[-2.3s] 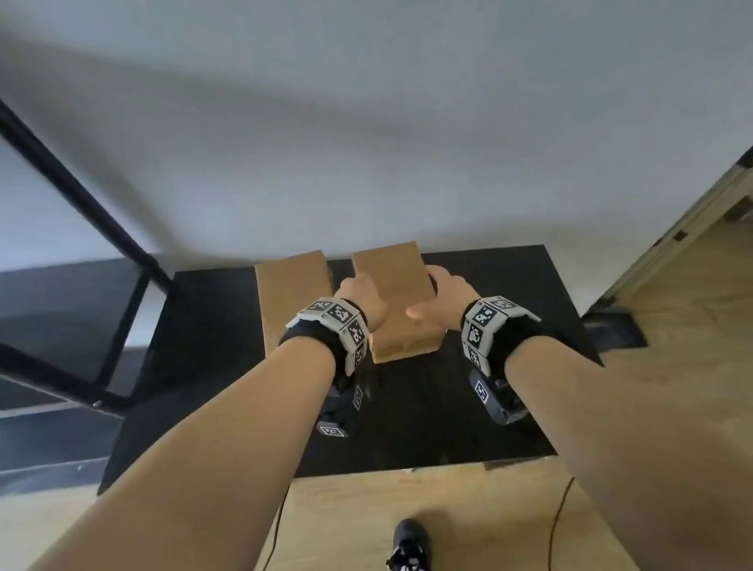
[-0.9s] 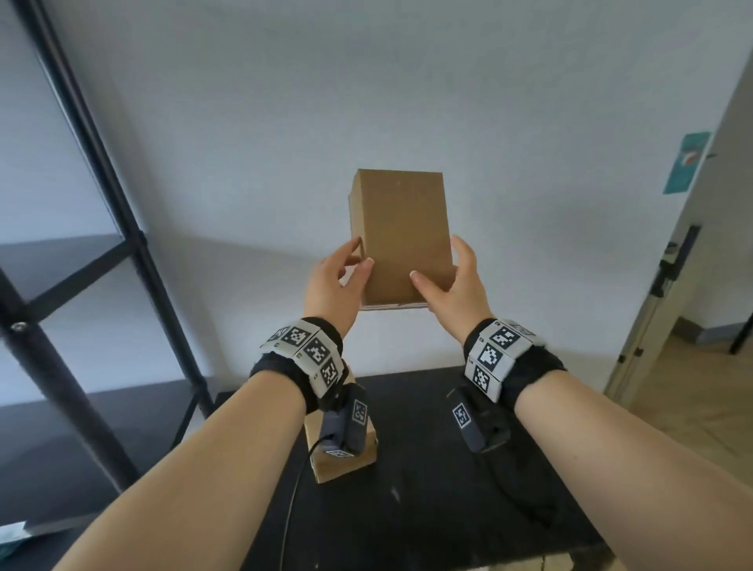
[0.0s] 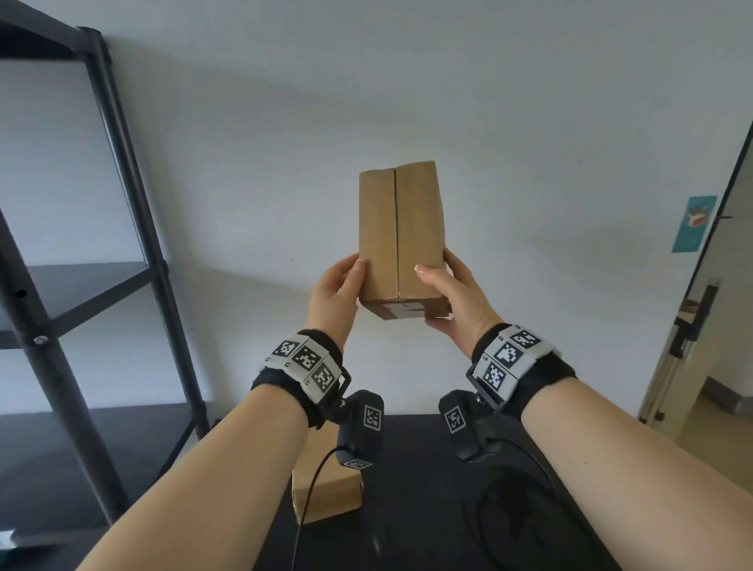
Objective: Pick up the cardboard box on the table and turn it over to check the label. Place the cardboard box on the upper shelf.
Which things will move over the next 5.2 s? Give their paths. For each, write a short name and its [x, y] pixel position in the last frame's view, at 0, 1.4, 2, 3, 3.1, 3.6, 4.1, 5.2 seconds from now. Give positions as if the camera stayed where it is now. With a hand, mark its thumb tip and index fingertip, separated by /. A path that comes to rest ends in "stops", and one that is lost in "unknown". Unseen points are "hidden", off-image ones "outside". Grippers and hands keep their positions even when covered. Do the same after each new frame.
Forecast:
cardboard box with 970X shipping label: [402, 240] [386, 269] [396, 276] [194, 370] [96, 394] outside outside outside
left hand: [361, 261]/[363, 254] [374, 292]/[343, 282] [368, 272]/[344, 280] [145, 377]/[118, 388] [31, 405]/outside outside outside outside
right hand: [416, 268]/[434, 249] [402, 284]/[407, 268] [407, 275]/[411, 266] [201, 367]/[212, 347] [101, 392]/[123, 367] outside outside outside

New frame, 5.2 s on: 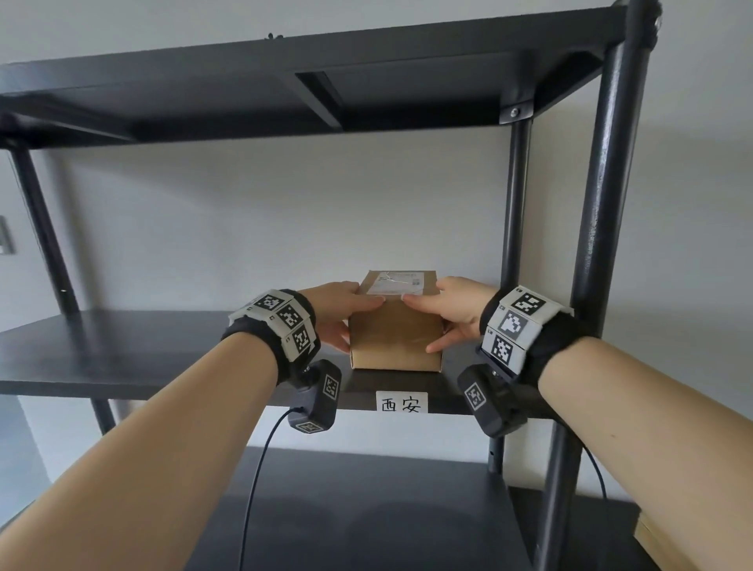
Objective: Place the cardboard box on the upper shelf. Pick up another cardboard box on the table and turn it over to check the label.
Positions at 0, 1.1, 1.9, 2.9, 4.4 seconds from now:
cardboard box with 110 shipping label: [664, 545] [664, 545] [664, 545] [709, 567] outside
left hand: [384, 302]/[381, 305] [439, 287]/[444, 287] outside outside/[710, 562] outside
right hand: [395, 299]/[411, 299] [494, 317]/[501, 326] outside outside outside

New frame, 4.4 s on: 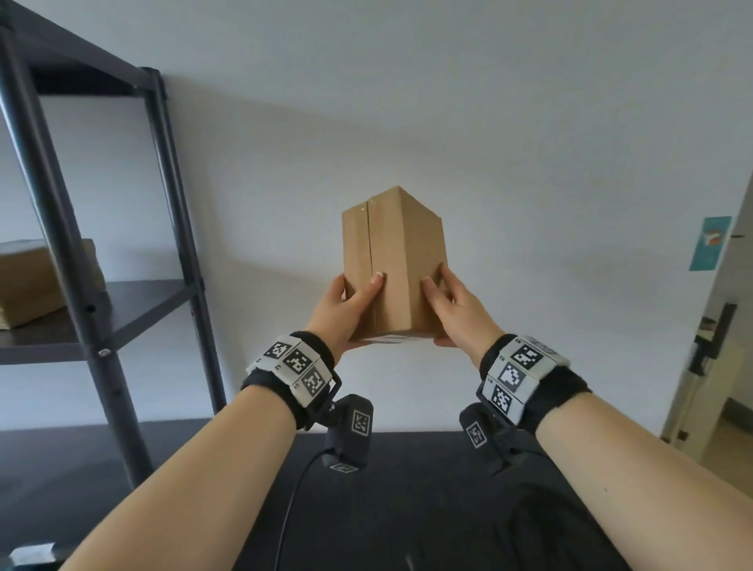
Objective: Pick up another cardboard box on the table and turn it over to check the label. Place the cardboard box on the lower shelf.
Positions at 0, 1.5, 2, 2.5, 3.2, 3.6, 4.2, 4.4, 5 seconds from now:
cardboard box with 110 shipping label: [395, 265] [381, 254] [389, 262] [394, 261] [398, 264] [366, 295] [132, 517] [14, 569] [47, 487]
left hand: [383, 270]/[369, 274] [362, 272]/[344, 246] [373, 270]/[358, 247] [377, 267]/[368, 245] [380, 269]/[372, 249] [346, 300]/[336, 292] outside/[53, 563] outside outside
right hand: [423, 277]/[439, 259] [399, 279]/[408, 250] [401, 265]/[420, 254] [405, 261]/[427, 255] [408, 263]/[429, 257] [381, 300]/[396, 285] [94, 557]/[140, 513] outside [8, 499]/[38, 486]

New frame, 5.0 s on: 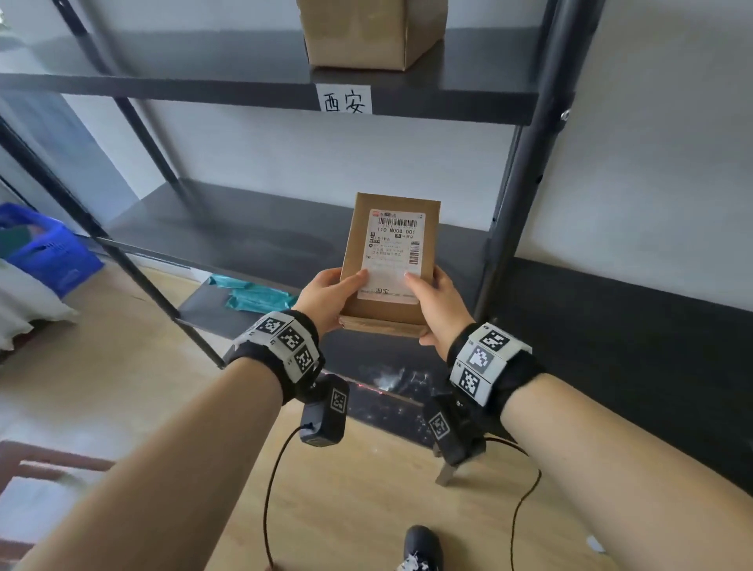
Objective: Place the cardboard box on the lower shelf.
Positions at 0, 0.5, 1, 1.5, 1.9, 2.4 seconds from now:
cardboard box with 110 shipping label: [391, 264] [390, 233] [379, 235] [381, 231] stops
left hand: [367, 273]/[359, 276] [372, 236]/[373, 238] [365, 232]/[366, 242] [360, 230]/[368, 235] [360, 227]/[368, 227] [360, 226]/[369, 226]
right hand: [407, 272]/[411, 264] [401, 230]/[409, 237] [397, 240]/[398, 241] [393, 234]/[398, 239] [391, 225]/[396, 234] [396, 229]/[404, 228]

